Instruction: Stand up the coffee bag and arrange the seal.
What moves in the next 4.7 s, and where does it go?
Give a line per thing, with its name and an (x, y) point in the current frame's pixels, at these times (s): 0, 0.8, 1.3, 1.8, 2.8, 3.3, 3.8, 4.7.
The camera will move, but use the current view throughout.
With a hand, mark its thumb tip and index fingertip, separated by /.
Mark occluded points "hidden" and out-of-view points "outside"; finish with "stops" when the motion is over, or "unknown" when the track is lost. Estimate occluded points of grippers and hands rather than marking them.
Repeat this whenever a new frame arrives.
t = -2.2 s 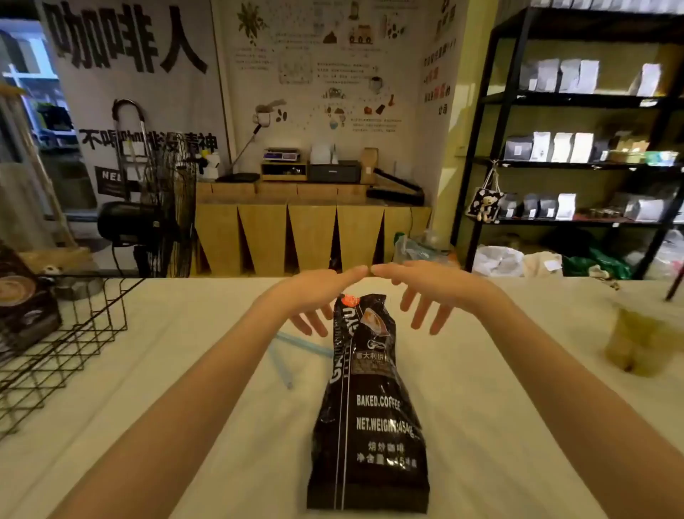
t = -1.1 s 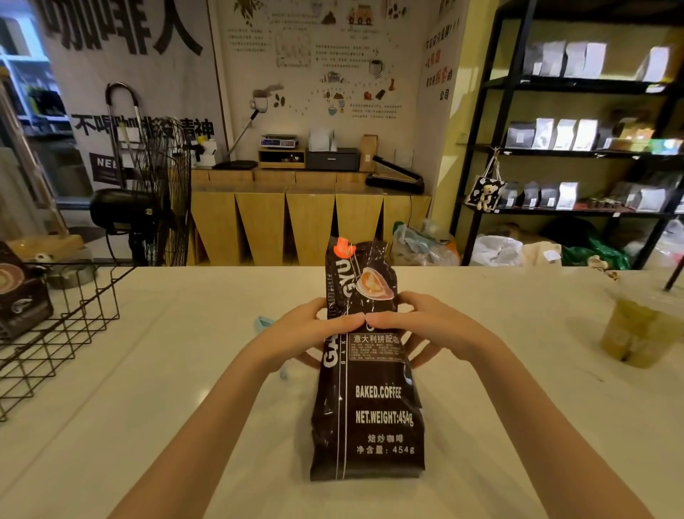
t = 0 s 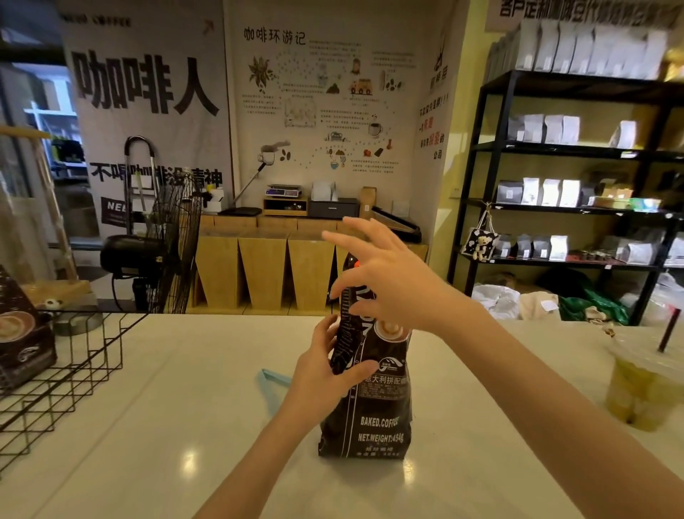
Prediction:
dark brown coffee bag: (371, 362) (380, 361) (383, 362) (380, 363) (384, 377) (378, 374) (380, 367) (372, 359)
left hand: (378, 357)/(344, 309) (365, 357)/(354, 340) (368, 366)/(358, 354) (347, 339)/(351, 322) (345, 332)/(363, 338) (374, 337)/(364, 328) (377, 345)/(365, 332) (388, 317)/(363, 288)
right hand: (341, 302)/(323, 286) (353, 293)/(351, 288) (348, 287)/(356, 283) (350, 290)/(350, 286) (335, 241)/(377, 255) (323, 241)/(364, 250) (325, 238)/(369, 254) (374, 381)/(378, 337)

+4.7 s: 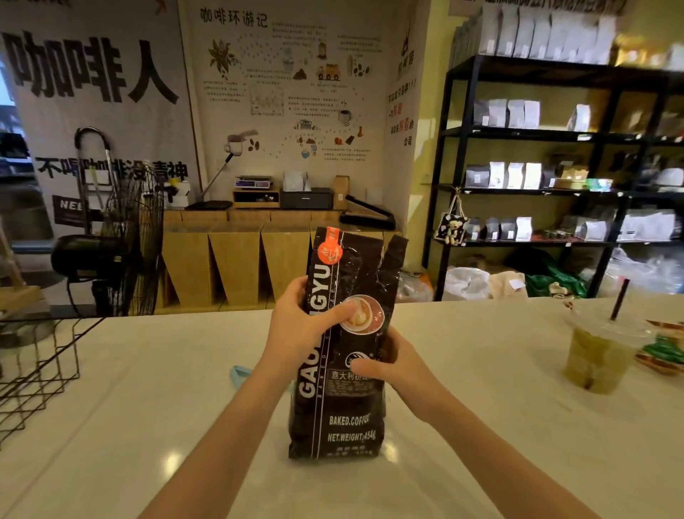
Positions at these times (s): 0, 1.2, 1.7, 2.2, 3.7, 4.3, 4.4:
dark brown coffee bag: (342, 348) (333, 351) (327, 349) (339, 351) (338, 360) (334, 357) (331, 358)
left hand: (356, 305)/(331, 277) (397, 222)/(377, 246) (376, 207)/(353, 234) (407, 209)/(377, 237) (408, 213)/(376, 227) (314, 292)/(318, 301) (307, 286)/(316, 298)
right hand: (345, 370)/(350, 326) (357, 360)/(361, 352) (359, 363)/(365, 356) (376, 338)/(355, 338) (341, 341)/(343, 322) (345, 313)/(339, 304) (343, 310)/(337, 302)

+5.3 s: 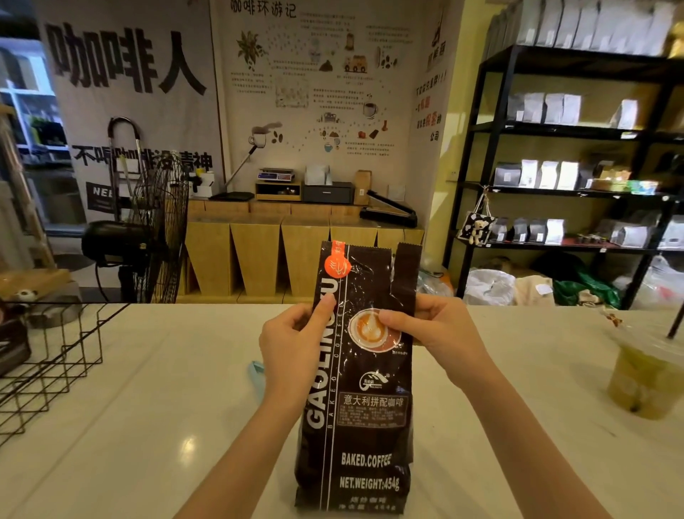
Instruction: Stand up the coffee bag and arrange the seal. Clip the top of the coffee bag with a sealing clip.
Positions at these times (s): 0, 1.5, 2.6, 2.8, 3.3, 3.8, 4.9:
dark brown coffee bag: (360, 379) (362, 405) stops
light blue sealing clip: (258, 375) (258, 375) (258, 375) (258, 375) (258, 375) (258, 375) (293, 341)
left hand: (332, 295)/(337, 318) (351, 314)/(349, 303) (345, 297)/(360, 307) (339, 289)/(358, 304) (342, 288)/(358, 303) (337, 290)/(356, 305) (280, 343)/(283, 347)
right hand: (380, 316)/(378, 304) (390, 316)/(385, 299) (392, 306)/(383, 305) (391, 303)/(380, 298) (388, 299)/(382, 295) (389, 291)/(378, 302) (385, 313)/(381, 299)

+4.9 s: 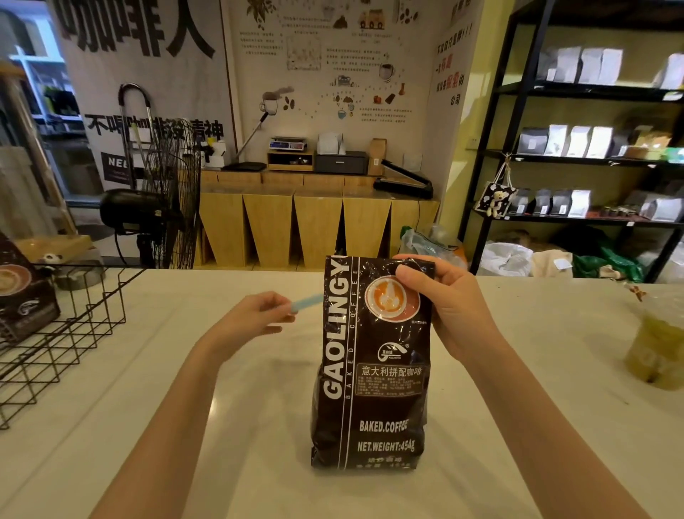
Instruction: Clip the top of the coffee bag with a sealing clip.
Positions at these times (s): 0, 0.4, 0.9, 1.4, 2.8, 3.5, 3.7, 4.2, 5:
dark brown coffee bag: (373, 364) (374, 369) (372, 368) (374, 372) (370, 379) (374, 382) (371, 382) (372, 388) (368, 379)
light blue sealing clip: (306, 304) (368, 248) (384, 292) (393, 278) (384, 278) (394, 279) (397, 280) (401, 285) (384, 284)
left hand: (294, 307)/(296, 310) (315, 271)/(324, 268) (349, 285)/(359, 254) (357, 280)/(363, 265) (351, 288)/(355, 264) (439, 273)/(437, 245) (426, 278)/(431, 257) (424, 277)/(432, 253) (356, 348)/(348, 315)
right hand: (399, 275)/(395, 261) (397, 271)/(395, 261) (404, 270)/(392, 263) (427, 242)/(385, 252) (425, 289)/(413, 267) (426, 290)/(414, 271) (425, 289)/(414, 267) (433, 286)/(424, 268) (428, 290)/(412, 275)

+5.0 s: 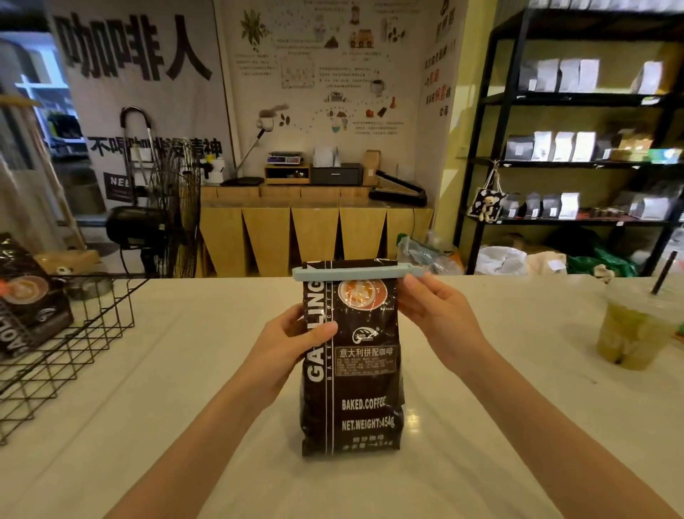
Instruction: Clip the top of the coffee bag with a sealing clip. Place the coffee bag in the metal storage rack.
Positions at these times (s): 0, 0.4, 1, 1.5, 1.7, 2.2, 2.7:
dark brown coffee bag: (352, 360) (352, 358) (275, 287) outside outside outside outside
light blue sealing clip: (358, 273) (358, 272) (273, 200) outside outside outside outside
left hand: (339, 330)/(334, 305) (334, 324)/(332, 308) (255, 258)/(251, 253) outside outside outside outside
right hand: (402, 281)/(389, 269) (369, 355)/(366, 328) (293, 279)/(294, 264) outside/(14, 212) outside outside outside

